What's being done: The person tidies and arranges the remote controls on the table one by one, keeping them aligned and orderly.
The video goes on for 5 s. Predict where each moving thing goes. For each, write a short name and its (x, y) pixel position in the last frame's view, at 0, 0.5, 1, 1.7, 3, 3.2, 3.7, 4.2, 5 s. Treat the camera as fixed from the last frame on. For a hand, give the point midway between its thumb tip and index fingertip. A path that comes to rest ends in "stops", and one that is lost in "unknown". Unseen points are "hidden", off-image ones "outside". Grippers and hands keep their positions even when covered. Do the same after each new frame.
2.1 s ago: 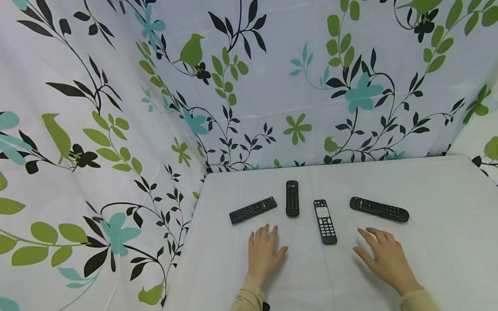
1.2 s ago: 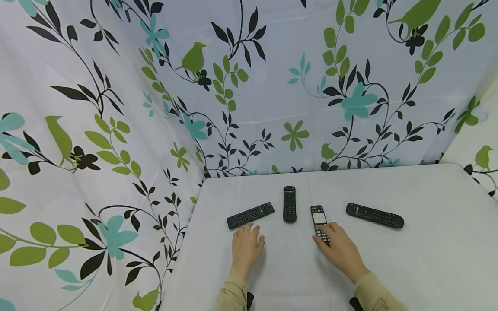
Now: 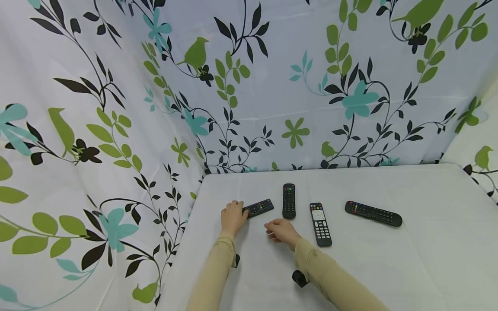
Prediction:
black rectangular remote control: (251, 211) (251, 211) (251, 210) (250, 213) (250, 214) (252, 215) (254, 222) (256, 230) (257, 234)
left hand: (241, 206) (242, 203) (241, 205) (239, 212) (241, 221) (243, 222) (244, 229) (246, 237) (246, 240)
right hand: (261, 226) (259, 220) (258, 219) (257, 221) (254, 229) (255, 230) (257, 237) (258, 245) (259, 248)

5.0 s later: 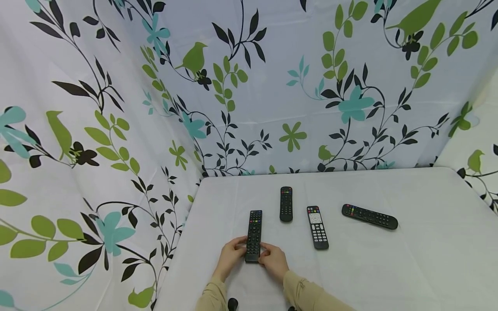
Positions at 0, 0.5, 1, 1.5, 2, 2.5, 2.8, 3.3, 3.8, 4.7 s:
short black rounded remote control: (286, 204) (286, 204) (286, 204) (286, 204) (286, 204) (286, 205) (286, 204) (287, 207) (286, 214) (283, 231)
left hand: (243, 243) (241, 238) (255, 220) (270, 207) (274, 205) (277, 207) (276, 210) (277, 213) (276, 220) (274, 238)
right hand: (256, 251) (263, 244) (277, 229) (291, 208) (292, 208) (290, 208) (289, 210) (289, 213) (288, 221) (286, 238)

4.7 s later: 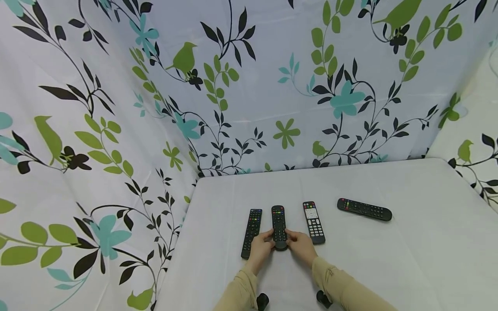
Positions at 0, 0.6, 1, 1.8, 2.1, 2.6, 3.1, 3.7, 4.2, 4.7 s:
left hand: (270, 235) (270, 237) (270, 236) (282, 220) (295, 215) (302, 219) (304, 226) (298, 229) (296, 230) (301, 215)
right hand: (282, 235) (282, 236) (283, 236) (299, 218) (315, 207) (319, 216) (317, 221) (312, 223) (309, 224) (323, 208)

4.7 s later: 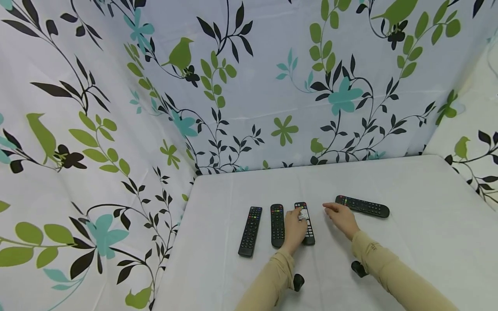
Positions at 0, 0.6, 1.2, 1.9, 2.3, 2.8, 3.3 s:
long black rounded remote control: (363, 206) (363, 206) (360, 211) (347, 218) (344, 218) (337, 222) (332, 225)
left hand: (299, 213) (332, 211) (341, 219) (337, 221) (336, 223) (329, 228) (325, 230)
right hand: (321, 206) (356, 186) (359, 200) (349, 212) (348, 215) (341, 220) (337, 223)

